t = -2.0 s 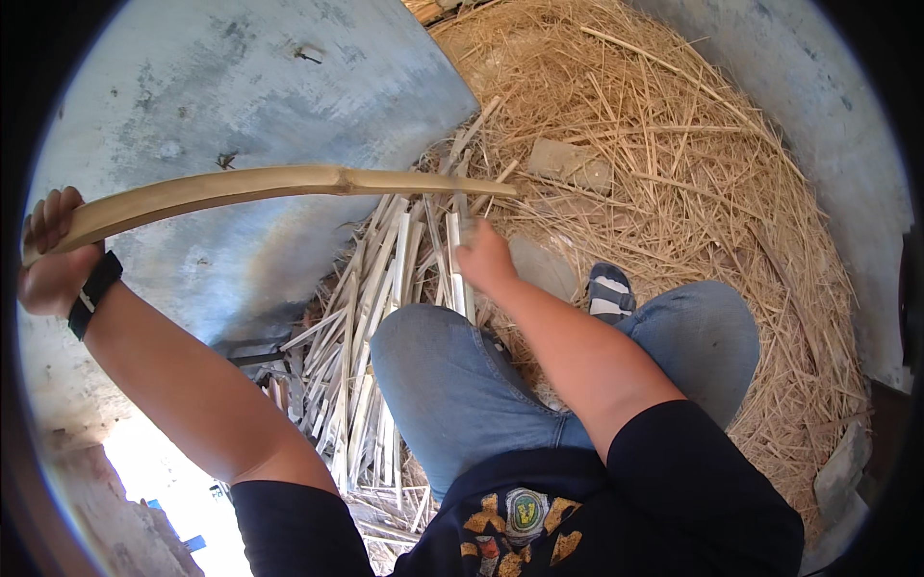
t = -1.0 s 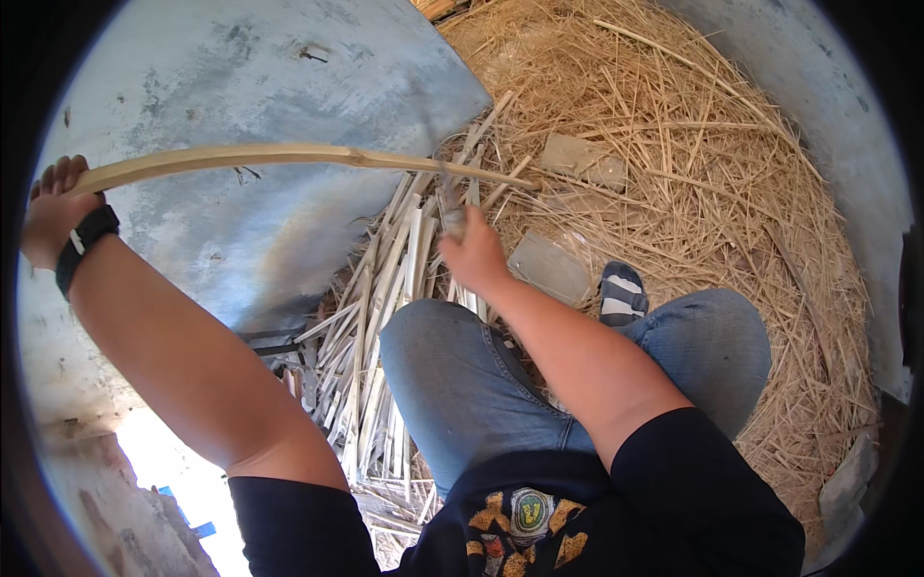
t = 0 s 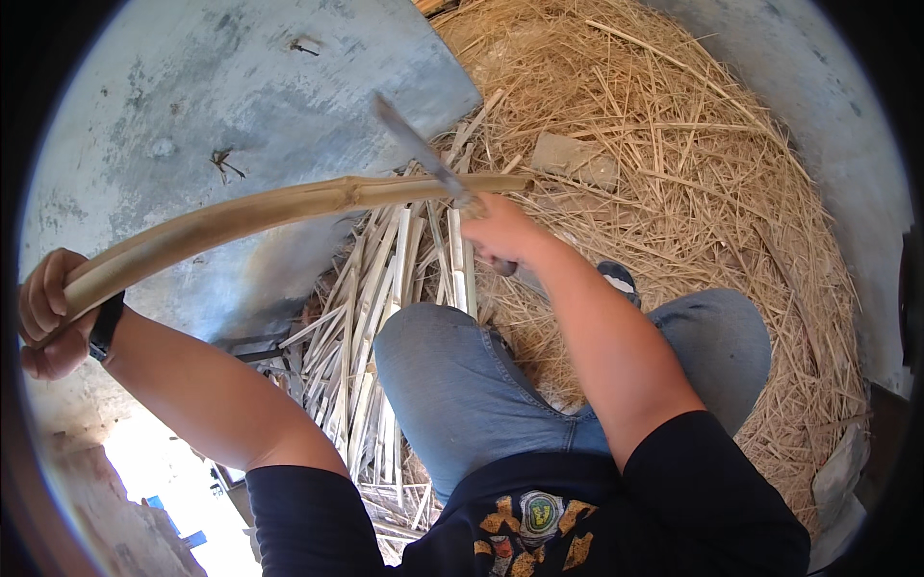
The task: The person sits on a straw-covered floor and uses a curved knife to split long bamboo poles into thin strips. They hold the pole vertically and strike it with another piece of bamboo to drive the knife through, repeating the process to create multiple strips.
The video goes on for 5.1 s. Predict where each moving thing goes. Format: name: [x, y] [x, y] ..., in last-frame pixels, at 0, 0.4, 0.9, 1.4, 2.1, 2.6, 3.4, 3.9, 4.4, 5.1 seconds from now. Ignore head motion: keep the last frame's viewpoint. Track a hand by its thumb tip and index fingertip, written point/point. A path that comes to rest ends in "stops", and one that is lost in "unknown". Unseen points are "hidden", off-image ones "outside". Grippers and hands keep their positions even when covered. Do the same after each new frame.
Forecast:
long split bamboo pole: [282, 194] [282, 211] [287, 218] [280, 219] [261, 226] [227, 203] [72, 244] [163, 208] [263, 87] outside
curved knife with wooden handle: [440, 170] [407, 172] [416, 176] [490, 197] [488, 184] [397, 163] [359, 34] hidden hidden hidden
right hand: [464, 238]/[461, 219] [446, 238]/[448, 213] [458, 242]/[462, 220] [481, 241]/[485, 235] [489, 219]/[498, 220] [422, 241]/[430, 222] [363, 156]/[395, 134] outside unknown

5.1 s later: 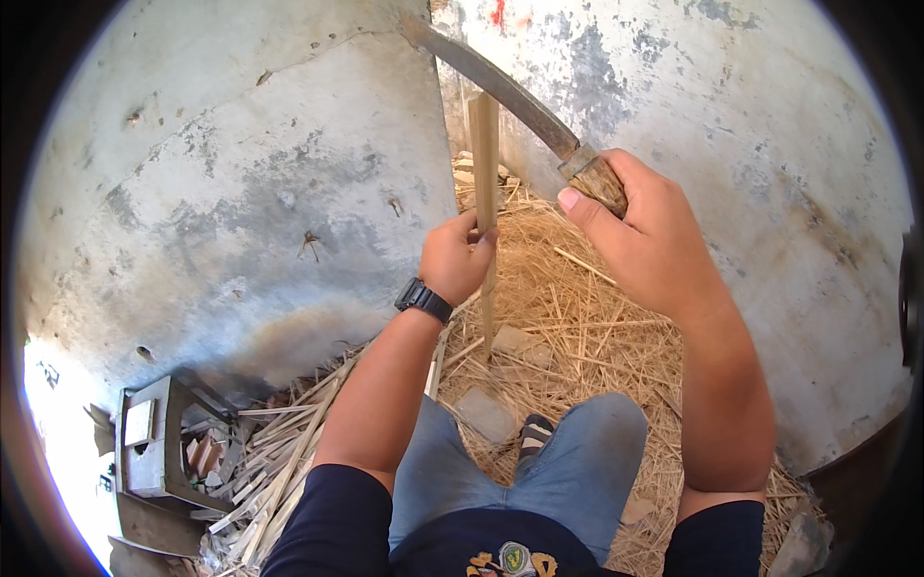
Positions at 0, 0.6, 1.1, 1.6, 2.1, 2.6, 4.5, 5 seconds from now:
long split bamboo pole: [487, 219] [503, 204] [549, 201] [560, 195] [566, 170] [570, 174] [554, 221] [552, 229]
curved knife with wooden handle: [527, 110] [617, 128] [683, 134] [664, 79] [703, 50] [698, 58] [739, 209] [712, 155]
left hand: [496, 231]/[489, 218] [510, 202]/[499, 201] [555, 183]/[546, 184] [575, 210]/[561, 204] [559, 239]/[553, 240] [564, 239]/[554, 239] [558, 246]/[550, 245] [555, 251]/[549, 250]
right hand: [571, 196]/[596, 202] [607, 155]/[634, 170] [653, 144]/[675, 158] [696, 151]/[716, 172] [724, 133]/[744, 156] [712, 135]/[733, 152] [672, 114]/[694, 135] unknown

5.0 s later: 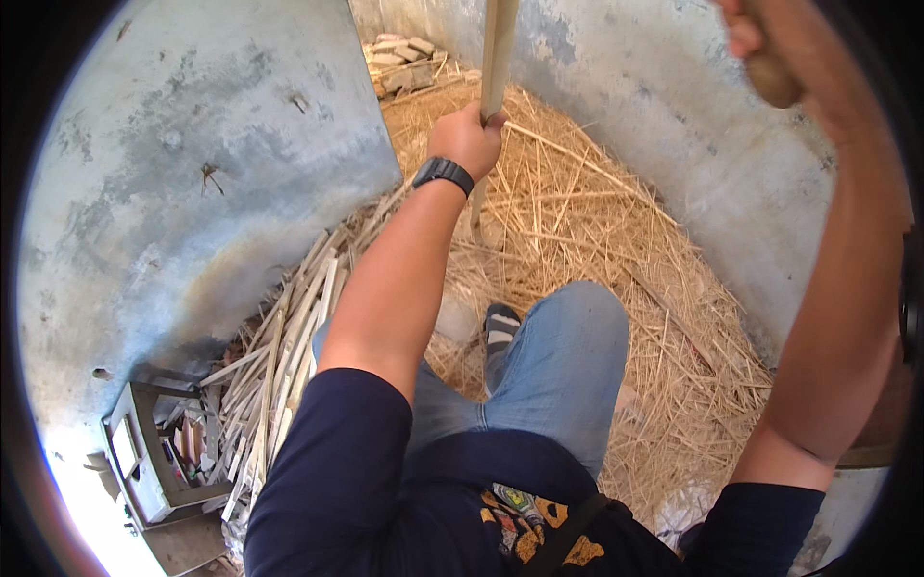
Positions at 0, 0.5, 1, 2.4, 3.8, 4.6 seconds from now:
long split bamboo pole: [492, 94] [487, 95] [502, 49] [502, 76] [493, 45] [495, 18]
curved knife with wooden handle: [766, 6] outside hidden hidden hidden hidden
left hand: [499, 118]/[491, 119] [495, 119]/[486, 121] [500, 122]/[491, 126] [521, 93]/[501, 97] [502, 97]/[487, 97] [499, 64]/[481, 62]

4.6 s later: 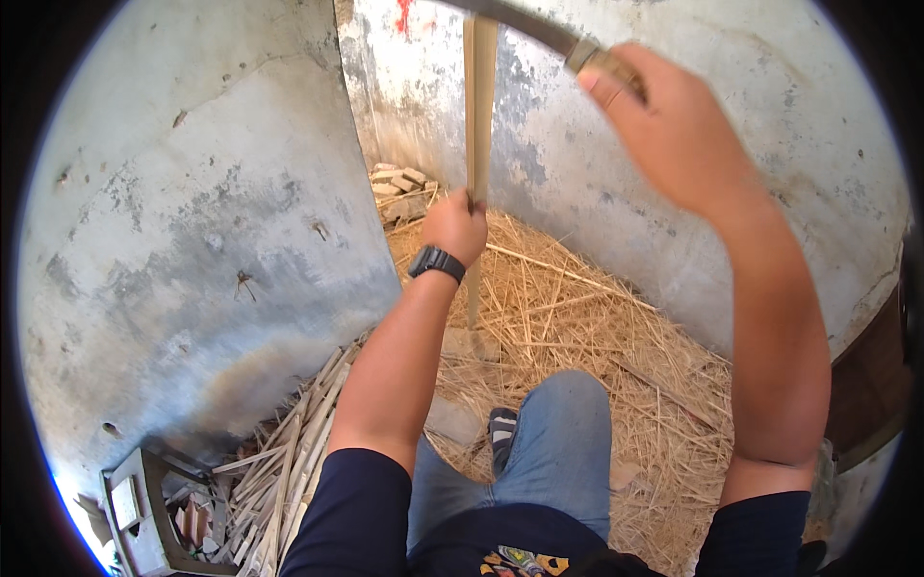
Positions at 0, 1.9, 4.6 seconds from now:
long split bamboo pole: [478, 166] [478, 228] [459, 196]
curved knife with wooden handle: [556, 38] [678, 193] [485, 56]
left hand: [484, 204]/[471, 203] [499, 243]/[476, 228] [475, 228]/[456, 226]
right hand: [588, 80]/[613, 96] [581, 83]/[604, 112] [539, 104]/[567, 115]

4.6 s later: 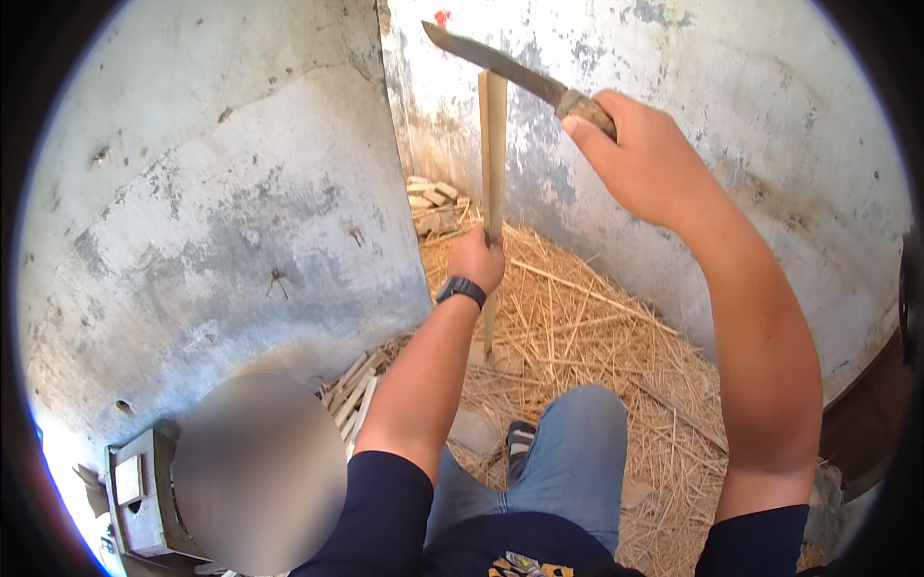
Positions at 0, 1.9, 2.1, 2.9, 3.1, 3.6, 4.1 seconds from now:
long split bamboo pole: [492, 209] [478, 245] [479, 230] [482, 182] [483, 186] [478, 236] [484, 225]
curved knife with wooden handle: [527, 79] hidden hidden [575, 59] [676, 153] [626, 187] [676, 159]
left hand: [506, 240]/[488, 238] [500, 240]/[473, 225] [507, 263]/[474, 231] [492, 213]/[476, 220] [503, 212]/[478, 205] [497, 247]/[466, 224] [493, 219]/[469, 204]

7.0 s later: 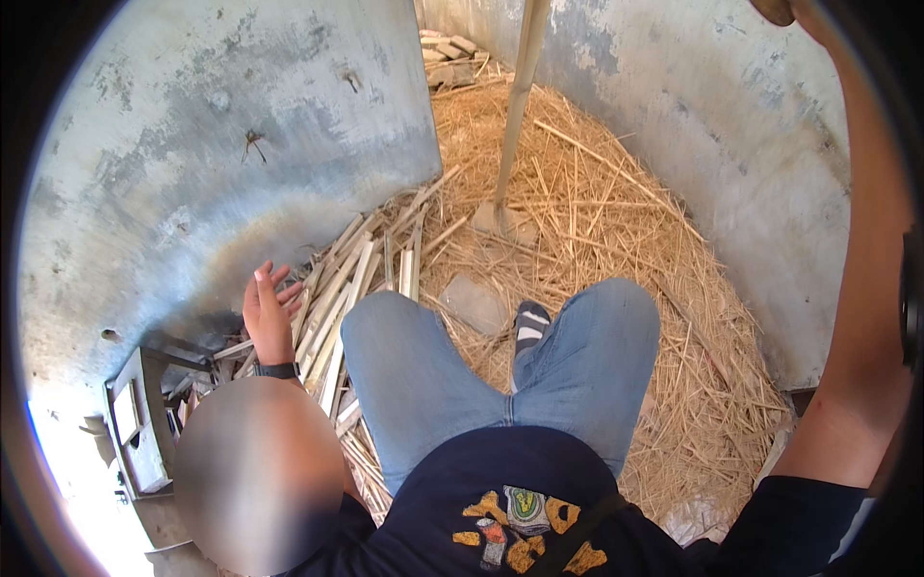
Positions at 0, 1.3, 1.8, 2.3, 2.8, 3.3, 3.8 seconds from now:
long split bamboo pole: hidden hidden [523, 24] [528, 8] [515, 22] [520, 63] [524, 102]
curved knife with wooden handle: hidden hidden hidden hidden hidden outside [773, 32]
left hand: [255, 274]/[266, 267] [322, 233]/[309, 219] [318, 250]/[311, 239] [326, 253]/[319, 239] [332, 250]/[328, 237] [326, 262]/[323, 248] [319, 263]/[317, 251]

